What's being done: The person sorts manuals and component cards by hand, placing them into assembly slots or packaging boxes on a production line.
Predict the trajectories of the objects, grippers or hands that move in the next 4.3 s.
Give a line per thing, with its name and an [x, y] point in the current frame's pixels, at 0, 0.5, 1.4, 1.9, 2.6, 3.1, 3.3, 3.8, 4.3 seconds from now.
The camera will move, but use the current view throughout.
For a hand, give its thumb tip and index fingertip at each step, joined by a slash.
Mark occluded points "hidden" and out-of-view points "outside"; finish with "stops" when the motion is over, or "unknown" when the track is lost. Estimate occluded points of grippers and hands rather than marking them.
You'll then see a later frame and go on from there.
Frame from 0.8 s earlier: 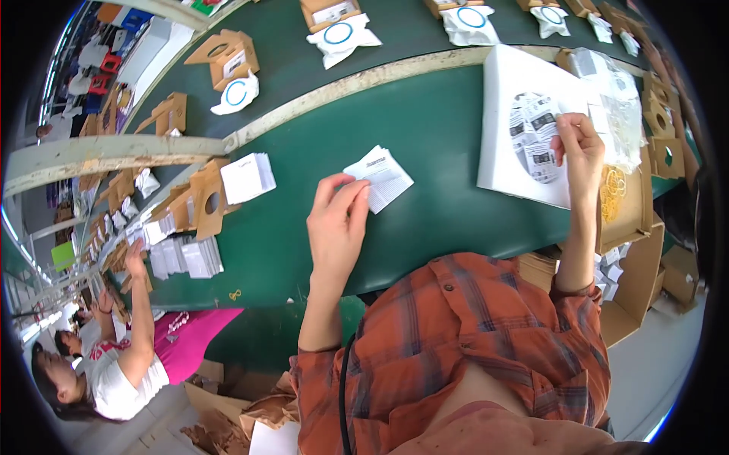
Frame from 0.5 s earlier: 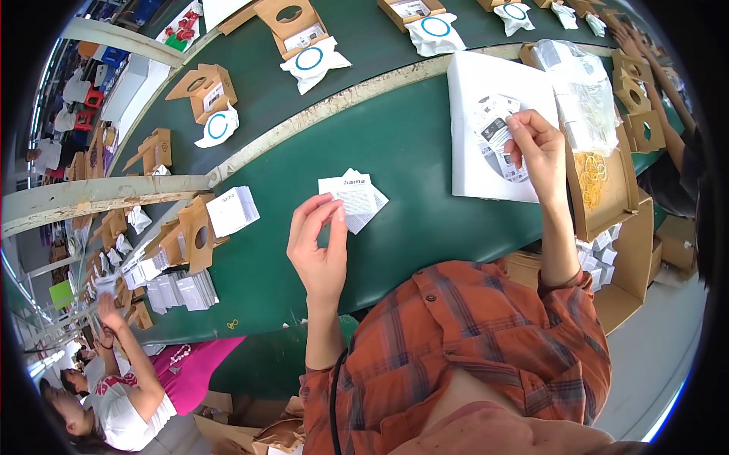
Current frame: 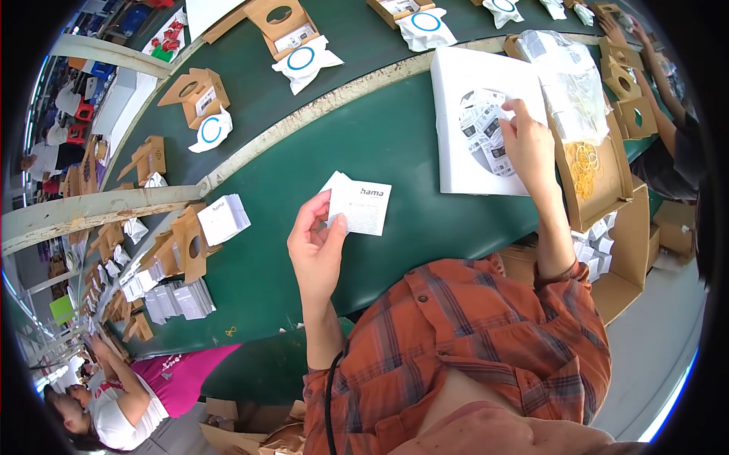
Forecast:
white hama manual: [359, 207] [358, 201] [367, 197] [305, 231] [200, 160] [176, 144] [171, 141] [182, 126] [174, 127]
small black-and-white component card: hidden [507, 135] [358, 210] [301, 245] [199, 171] hidden hidden hidden [173, 130]
left hand: [341, 217]/[331, 191] [351, 204]/[354, 190] [355, 207]/[358, 195] [354, 201]/[355, 190] [210, 158]/[212, 151] [168, 146]/[170, 149] [164, 150]/[169, 151] [172, 133]/[177, 138] [257, 143]/[255, 131]
right hand: [505, 119]/[508, 118] [499, 130]/[501, 131] [489, 123]/[494, 101] [494, 112]/[498, 92] [505, 103]/[499, 90] [508, 105]/[501, 100] [506, 105]/[500, 101] [503, 107]/[498, 100] [496, 111]/[493, 103]

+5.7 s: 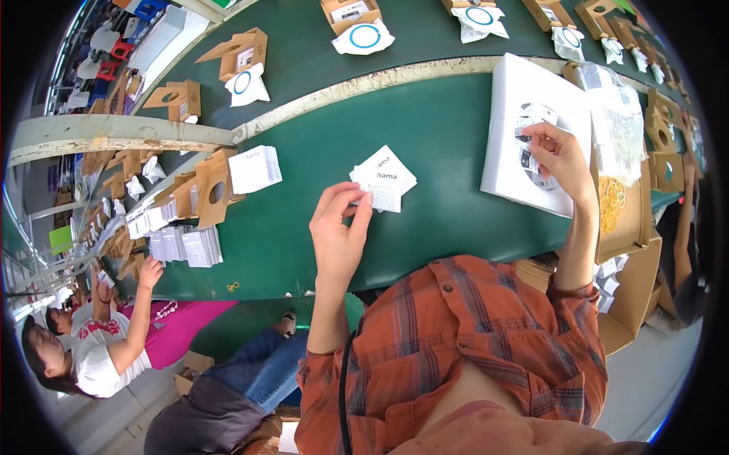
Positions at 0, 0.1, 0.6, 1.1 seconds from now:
white hama manual: [379, 189] [378, 189] [425, 185] [430, 179]
small black-and-white component card: [529, 129] [531, 130] [471, 166] [447, 186]
left hand: [367, 196]/[363, 189] [364, 197]/[358, 180] [405, 191]/[410, 179] [430, 187]/[436, 178]
right hand: [534, 150]/[524, 137] [536, 152]/[527, 140] [493, 159]/[489, 149] [465, 172]/[463, 159]

